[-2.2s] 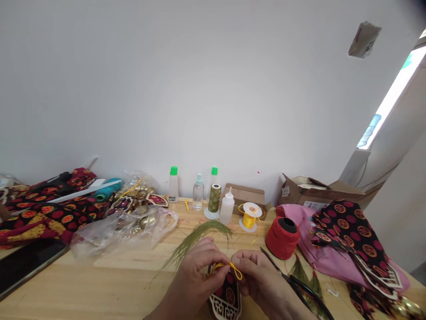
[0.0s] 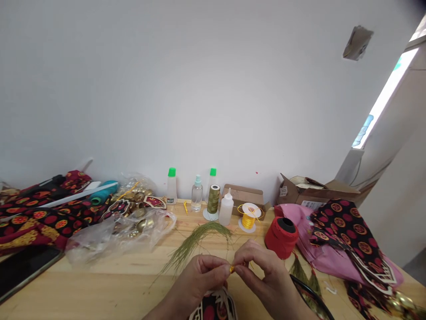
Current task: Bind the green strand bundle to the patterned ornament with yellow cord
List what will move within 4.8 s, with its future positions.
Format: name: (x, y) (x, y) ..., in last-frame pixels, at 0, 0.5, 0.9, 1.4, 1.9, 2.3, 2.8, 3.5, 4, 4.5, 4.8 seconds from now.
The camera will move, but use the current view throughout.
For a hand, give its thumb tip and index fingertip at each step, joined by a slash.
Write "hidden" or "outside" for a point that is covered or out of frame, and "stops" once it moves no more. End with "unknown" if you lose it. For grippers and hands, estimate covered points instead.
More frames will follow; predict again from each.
patterned fabric ornament with wooden frame: (215, 308) (215, 304) (218, 306) (218, 306) (219, 306) (222, 305) (221, 307) (219, 300) (219, 301) stops
yellow cord: (232, 268) (229, 264) (228, 260) (229, 262) (231, 263) (234, 265) (234, 265) (231, 260) stops
left hand: (230, 267)/(231, 281) (228, 261)/(228, 274) (225, 256)/(220, 277) (230, 258)/(229, 272) (231, 262)/(231, 270) (235, 264)/(234, 275) (232, 264)/(229, 283) (228, 264)/(231, 275) (224, 258)/(225, 275) (226, 262)/(232, 274) (226, 262)/(229, 277)
right hand: (236, 267)/(236, 275) (235, 262)/(235, 263) (237, 263)/(230, 261) (239, 263)/(234, 264) (240, 261)/(235, 266) (243, 263)/(239, 270) (243, 264)/(238, 272) (237, 263)/(234, 267) (240, 263)/(235, 262) (237, 264)/(231, 267) (240, 262)/(234, 266)

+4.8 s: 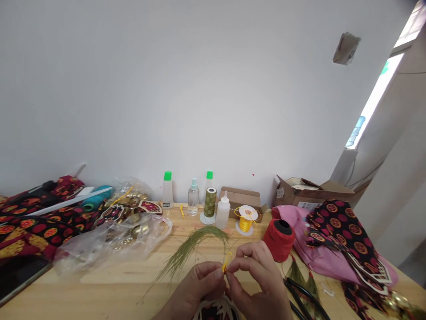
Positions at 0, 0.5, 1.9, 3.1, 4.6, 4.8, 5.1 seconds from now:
left hand: (222, 268)/(225, 284) (226, 270)/(229, 280) (222, 261)/(223, 278) (221, 261)/(216, 279) (220, 259)/(225, 277) (223, 262)/(223, 278) (222, 263)/(214, 286)
right hand: (236, 268)/(230, 272) (238, 268)/(234, 277) (233, 264)/(229, 272) (227, 265)/(229, 279) (232, 267)/(227, 268) stops

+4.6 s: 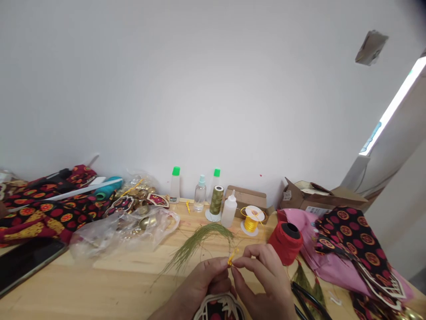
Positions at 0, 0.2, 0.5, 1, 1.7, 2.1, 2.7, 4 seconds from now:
left hand: (228, 256)/(232, 274) (231, 259)/(231, 275) (230, 260)/(222, 282) unknown
right hand: (240, 265)/(236, 265) (241, 264)/(236, 268) (243, 264)/(239, 269) (243, 264)/(240, 273) (241, 266)/(241, 277) (241, 267)/(238, 275) (240, 267)/(235, 271) (239, 269)/(232, 263)

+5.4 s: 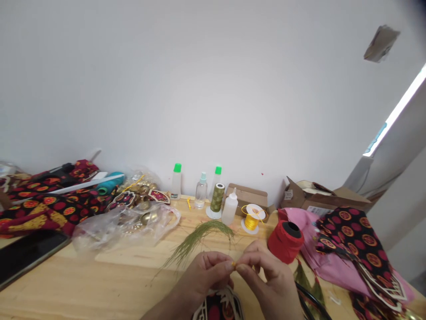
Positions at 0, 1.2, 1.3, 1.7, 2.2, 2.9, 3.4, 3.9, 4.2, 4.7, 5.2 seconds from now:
yellow cord: (234, 265) (236, 262) (236, 263) (235, 263) (233, 265) (233, 266) (234, 266) (238, 264) (239, 265) (235, 259) (235, 256)
left hand: (235, 262)/(231, 279) (235, 262)/(234, 270) (236, 262)/(234, 271) (235, 262)/(234, 272) (232, 260)/(229, 277) (232, 262)/(224, 283) (231, 261)/(224, 279) (234, 262)/(230, 276) (237, 262)/(230, 278) (233, 258)/(229, 274) (233, 256)/(233, 267)
right hand: (240, 262)/(240, 272) (246, 265)/(241, 270) (246, 264)/(242, 270) (245, 264)/(241, 270) (244, 271)/(240, 271) (242, 267)/(240, 272) (246, 265)/(243, 274) (245, 266)/(246, 277) (247, 269)/(246, 281) (241, 266)/(240, 272) (241, 262)/(238, 270)

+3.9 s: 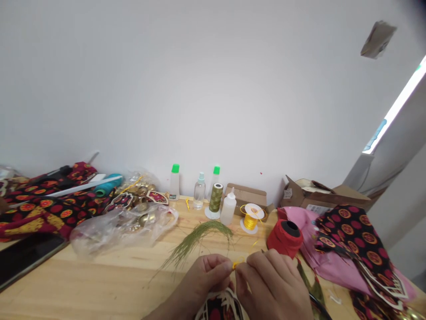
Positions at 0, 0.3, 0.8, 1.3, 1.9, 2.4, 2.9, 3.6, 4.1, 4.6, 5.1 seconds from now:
yellow cord: (235, 265) (237, 265) (233, 260) (232, 256) (232, 256) (232, 256) (230, 254) (229, 260) (231, 267) (235, 268) (236, 268)
left hand: (231, 262)/(227, 277) (234, 263)/(227, 279) (230, 258)/(226, 275) (230, 256)/(230, 267) (229, 255)/(228, 266) (228, 257)/(226, 270) (227, 255)/(217, 275) (224, 256)/(207, 285) unknown
right hand: (242, 267)/(243, 278) (244, 269)/(243, 282) (238, 266)/(237, 273) (238, 262)/(235, 270) (232, 258)/(232, 268) (232, 258)/(235, 269) (229, 256)/(233, 267) (236, 265)/(233, 266) (241, 265)/(238, 273) (244, 268)/(242, 280) (243, 266)/(246, 283)

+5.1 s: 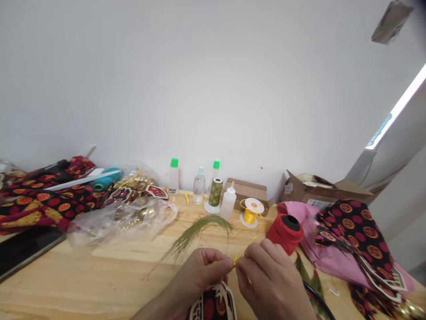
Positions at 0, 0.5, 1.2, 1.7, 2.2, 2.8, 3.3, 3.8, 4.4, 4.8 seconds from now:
yellow cord: (235, 261) (232, 255) (228, 250) (230, 254) (232, 257) (231, 254) (228, 251) stops
left hand: (234, 259)/(227, 275) (230, 254)/(227, 267) (226, 250)/(220, 268) (228, 253)/(223, 271) (231, 257)/(225, 275) (230, 255)/(229, 268) (228, 251)/(228, 258) (231, 253)/(230, 259) (230, 252)/(230, 259) (227, 251)/(225, 265)
right hand: (242, 260)/(245, 276) (239, 260)/(234, 265) (239, 258)/(233, 259) (238, 259)/(234, 262) (239, 260)/(238, 269) (237, 266)/(235, 274) (237, 259)/(233, 263) (235, 252)/(236, 264) stops

